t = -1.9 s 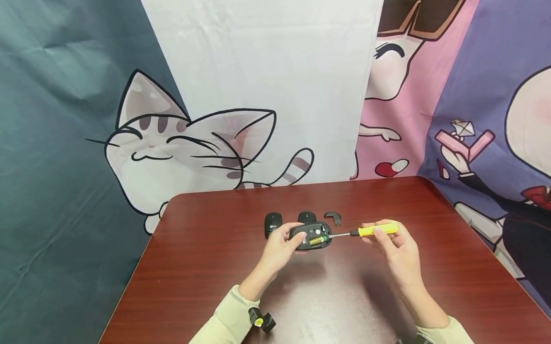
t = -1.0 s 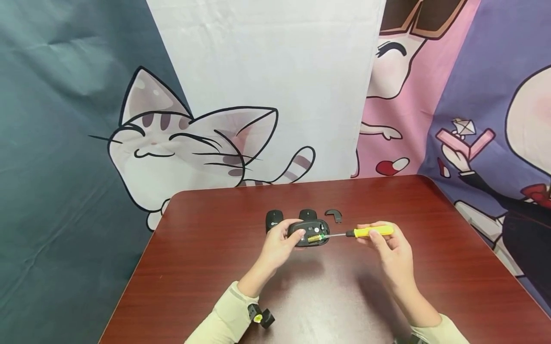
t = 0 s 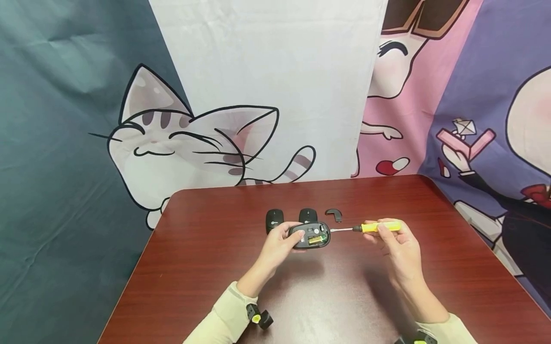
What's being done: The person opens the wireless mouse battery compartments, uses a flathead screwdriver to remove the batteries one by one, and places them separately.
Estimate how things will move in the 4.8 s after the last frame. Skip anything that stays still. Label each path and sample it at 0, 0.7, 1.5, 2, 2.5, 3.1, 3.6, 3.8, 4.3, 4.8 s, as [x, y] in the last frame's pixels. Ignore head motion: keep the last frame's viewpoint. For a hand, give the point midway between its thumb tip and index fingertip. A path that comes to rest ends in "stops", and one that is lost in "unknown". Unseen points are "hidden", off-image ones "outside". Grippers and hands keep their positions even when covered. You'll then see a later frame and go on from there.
yellow-handled screwdriver: [365, 228] [367, 228] [371, 225] [377, 229] [380, 234] [383, 238] [384, 244] [385, 247] [388, 252] [387, 255]
right hand: [379, 226] [377, 226] [374, 225] [379, 233] [382, 240] [386, 246] [387, 251] [388, 254] [388, 259] [389, 262]

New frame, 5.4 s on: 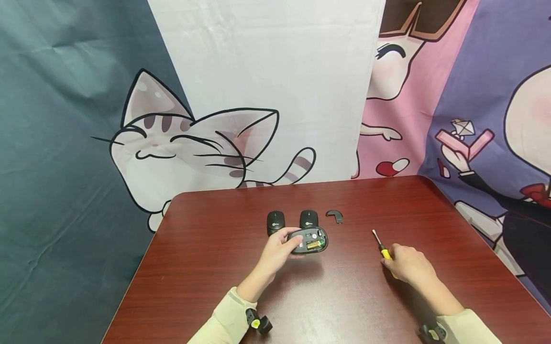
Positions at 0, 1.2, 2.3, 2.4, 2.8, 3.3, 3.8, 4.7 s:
black wireless mouse: [307, 241] [308, 239] [311, 241] [312, 241] [315, 242] [316, 242] [317, 243] [320, 244]
gold and green battery: [316, 245] [317, 243] [320, 245] [321, 245] [323, 245] [324, 247] [326, 249] [329, 249]
left hand: [302, 235] [302, 234] [305, 235] [306, 235] [308, 236] [310, 237] stops
right hand: [389, 262] [372, 244] [343, 243] [341, 244] [336, 247] [335, 250] stops

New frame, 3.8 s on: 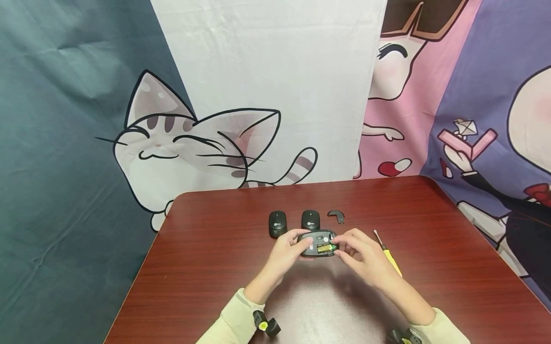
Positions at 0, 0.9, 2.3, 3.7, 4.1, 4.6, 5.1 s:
black wireless mouse: [319, 243] [323, 243] [332, 243] [354, 247] [355, 244] stops
gold and green battery: [327, 248] [331, 249] [354, 226] [357, 212] stops
left hand: [312, 238] [315, 238] [326, 236] [350, 242] stops
right hand: [335, 250] [338, 251] [363, 229] [364, 213] stops

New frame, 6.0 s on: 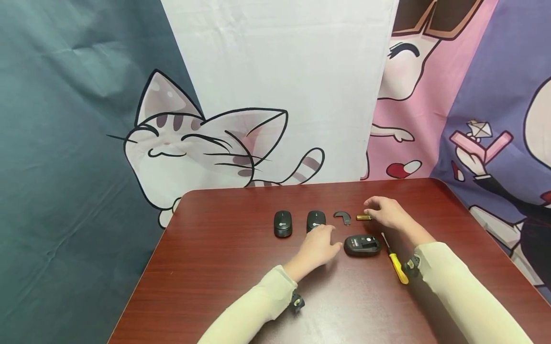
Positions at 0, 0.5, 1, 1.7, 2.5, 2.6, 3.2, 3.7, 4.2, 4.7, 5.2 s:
black wireless mouse: [316, 221] [316, 221] [316, 221] [317, 225] [316, 224] [315, 224] [317, 215] [316, 215] [317, 225] [317, 239] [319, 247]
black curved battery cover: hidden hidden hidden hidden hidden hidden hidden hidden [318, 213] [318, 224] [320, 232]
left hand: [338, 237] [317, 230] [311, 228] [313, 228] [312, 225] [312, 224] [313, 216] [314, 216] [314, 219] [313, 230] [316, 238]
right hand: [366, 209] [344, 213] [326, 223] [318, 228] [319, 225] [319, 225] [321, 216] [320, 217] [322, 222] [321, 232] [323, 239]

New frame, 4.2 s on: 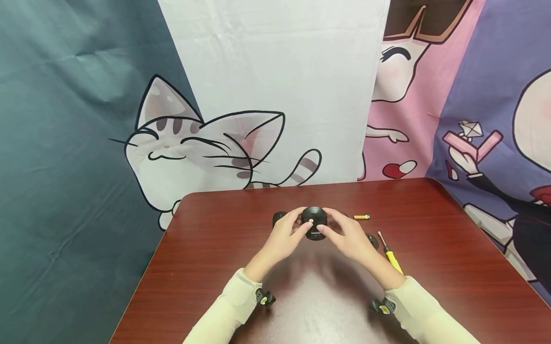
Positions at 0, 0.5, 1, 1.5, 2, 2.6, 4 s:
black wireless mouse: [313, 223] [314, 236] [315, 245] [316, 251] [318, 254] stops
black curved battery cover: [314, 212] [315, 222] [317, 230] [318, 235] [320, 239] stops
left hand: [310, 218] [310, 229] [313, 236] [315, 240] [315, 241] [315, 241] [315, 249]
right hand: [319, 220] [318, 230] [320, 237] [321, 244] [322, 247] [322, 249] [326, 236]

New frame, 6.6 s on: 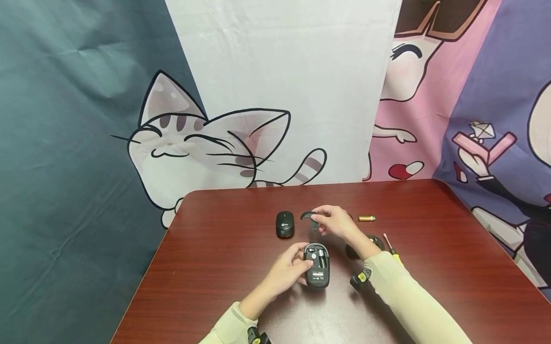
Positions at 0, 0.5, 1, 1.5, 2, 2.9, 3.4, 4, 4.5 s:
black wireless mouse: [317, 266] [317, 267] [316, 269] [317, 269] [314, 268] [304, 255] stops
left hand: [313, 256] [313, 257] [313, 260] [314, 260] [311, 258] [300, 244] stops
right hand: [312, 216] [312, 218] [311, 220] [310, 220] [311, 215] [340, 212] [360, 220] [377, 236] [391, 249]

